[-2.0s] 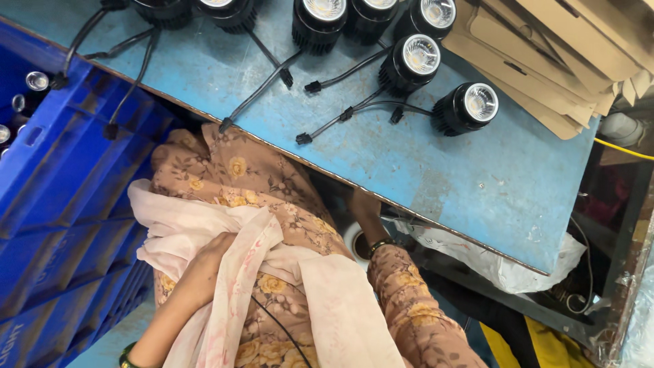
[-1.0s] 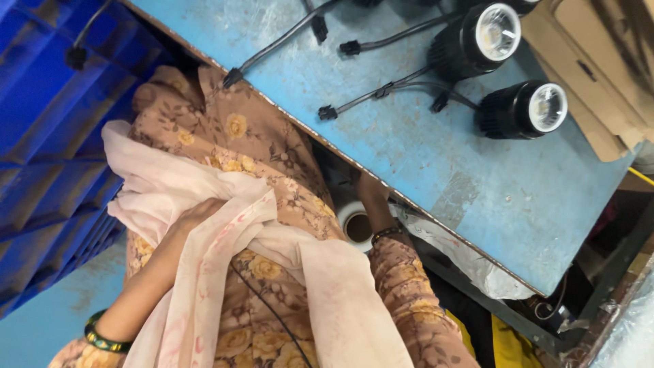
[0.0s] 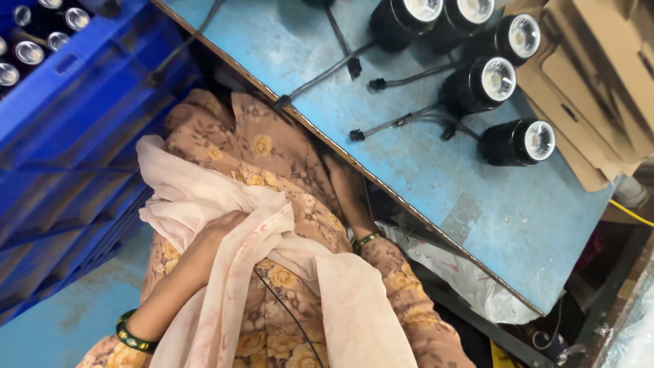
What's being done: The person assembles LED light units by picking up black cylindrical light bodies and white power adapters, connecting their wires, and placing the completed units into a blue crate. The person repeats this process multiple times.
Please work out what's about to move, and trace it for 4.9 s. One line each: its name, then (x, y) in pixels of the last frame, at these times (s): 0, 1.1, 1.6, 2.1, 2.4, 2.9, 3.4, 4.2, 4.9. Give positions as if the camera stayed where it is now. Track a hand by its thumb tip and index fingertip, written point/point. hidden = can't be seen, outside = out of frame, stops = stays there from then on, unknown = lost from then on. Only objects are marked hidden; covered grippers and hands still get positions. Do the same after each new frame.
black cylindrical LED light: hidden hidden hidden hidden (98, 118) (98, 118) (81, 117) outside (353, 176)
black cylindrical LED light: hidden hidden hidden hidden (122, 140) (117, 139) (89, 137) outside (279, 233)
left hand: (252, 248)/(259, 223) (188, 222)/(199, 195) outside (50, 94)/(50, 98) (133, 144)/(100, 131) (128, 142)/(109, 109) (106, 148)/(87, 112) unknown
right hand: (325, 160)/(321, 146) (296, 167)/(294, 160) (0, 15)/outside (54, 60)/(36, 31) (112, 70)/(91, 45) (166, 87)/(149, 64) (71, 68)/(62, 49) outside (334, 223)/(362, 140)

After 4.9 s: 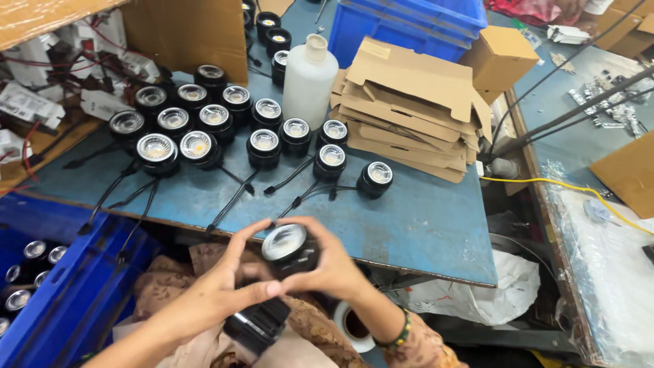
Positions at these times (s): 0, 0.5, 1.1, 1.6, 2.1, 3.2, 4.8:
black cylindrical LED light: (289, 250) (384, 229) (421, 177) (413, 167) stops
black cylindrical LED light: (255, 322) (203, 292) (228, 297) (264, 279) (419, 217) hidden hidden
black cylindrical LED light: (64, 333) (64, 333) (64, 333) (64, 333) (64, 333) (64, 333) (49, 310)
left hand: (266, 285)/(264, 233) (188, 270)/(202, 256) (227, 310)/(224, 274) (293, 298)/(254, 234) (224, 309)/(225, 277) (124, 301)/(121, 286) (51, 314)/(23, 300)
right hand: (285, 286)/(284, 224) (379, 240)/(379, 209) (413, 199)/(433, 155) (278, 307)/(270, 247) (396, 232)/(427, 204) (265, 245)/(269, 221) (197, 234)/(194, 231)

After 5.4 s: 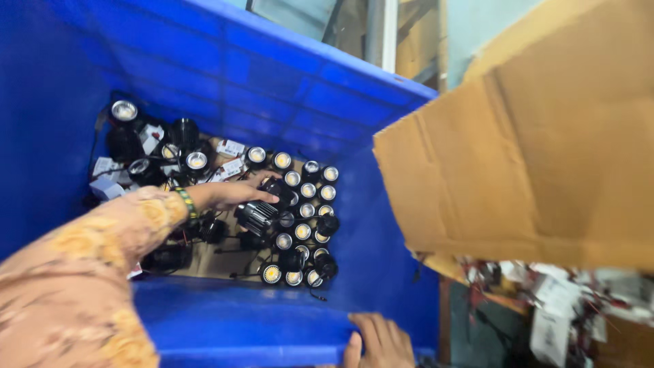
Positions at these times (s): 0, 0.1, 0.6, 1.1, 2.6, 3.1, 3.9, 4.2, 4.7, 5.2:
black cylindrical LED light: (276, 192) (280, 191) (269, 317) outside outside outside stops
black cylindrical LED light: (257, 217) (255, 216) (225, 359) outside outside outside stops
left hand: (279, 201)/(282, 178) (280, 199)/(287, 175) (252, 318)/(271, 248) outside/(301, 347) outside outside (236, 236)/(240, 217) (270, 245)/(277, 236) (262, 239)/(268, 220) (306, 217)/(299, 218)
right hand: (356, 336)/(356, 319) (353, 331)/(354, 316) outside/(385, 366) outside outside outside (344, 310)/(345, 296) (347, 323)/(349, 306) (357, 350)/(359, 327) (352, 338)/(352, 315)

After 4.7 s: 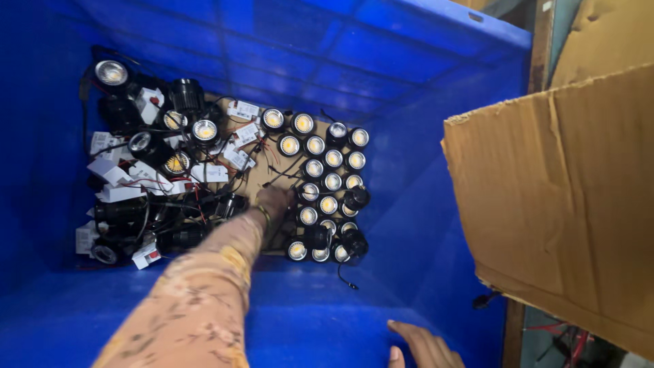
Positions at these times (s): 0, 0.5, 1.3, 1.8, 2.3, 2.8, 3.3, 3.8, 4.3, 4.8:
black cylindrical LED light: hidden (299, 207) (297, 243) outside outside outside outside outside outside outside
black cylindrical LED light: (317, 237) (317, 237) (325, 232) outside outside outside outside outside outside outside
left hand: (287, 213)/(293, 191) (336, 198)/(328, 197) (315, 262)/(330, 222) outside outside outside outside outside outside outside
right hand: (394, 344)/(395, 320) (392, 347)/(392, 322) (385, 338)/(388, 321) outside/(402, 326) outside outside outside outside outside outside

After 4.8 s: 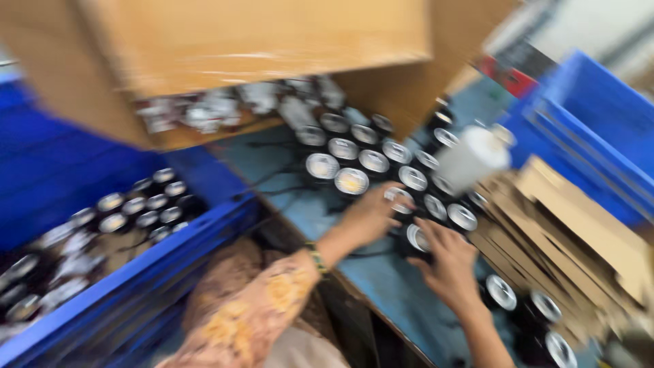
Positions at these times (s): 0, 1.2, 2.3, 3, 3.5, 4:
black cylindrical LED light: (191, 201) (191, 201) (191, 201) (190, 198) (181, 203) (115, 204)
black cylindrical LED light: hidden hidden hidden hidden (170, 221) (36, 275)
left hand: (395, 223)/(414, 202) (149, 267)/(148, 260) (183, 256)/(181, 241) (199, 210)/(193, 201) (200, 210)/(197, 195) (79, 202)/(131, 238)
right hand: (408, 263)/(420, 219) (208, 215)/(207, 200) (231, 225)/(228, 212) (228, 227)/(225, 213) (216, 221)/(216, 208) (163, 201)/(171, 184)

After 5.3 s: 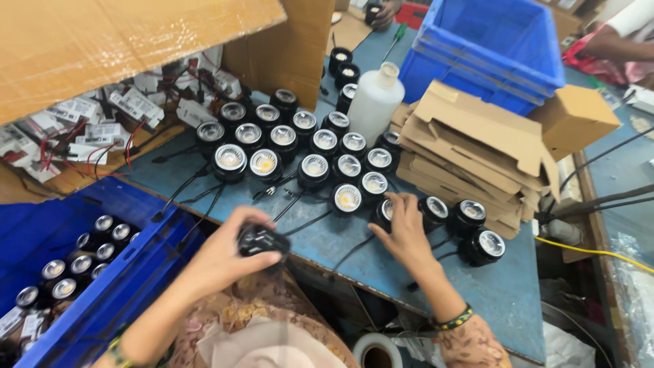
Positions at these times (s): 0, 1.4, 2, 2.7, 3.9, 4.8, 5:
black cylindrical LED light: (386, 213) (363, 200) hidden hidden hidden hidden hidden
black cylindrical LED light: (263, 241) (283, 184) hidden hidden hidden hidden hidden
black cylindrical LED light: (178, 250) (178, 250) (178, 250) (184, 249) (135, 315) (153, 317) (147, 315)
left hand: (274, 259)/(265, 224) (53, 264)/(31, 244) (104, 286)/(100, 276) (193, 255)/(176, 234) (139, 288)/(154, 296) (154, 302)/(160, 286) (152, 297)/(158, 284)
right hand: (371, 228)/(389, 193) (216, 318)/(204, 302) (116, 241)/(118, 236) (140, 238)/(133, 239) (140, 242)/(136, 242) (150, 241)/(145, 243) (154, 240)/(147, 244)

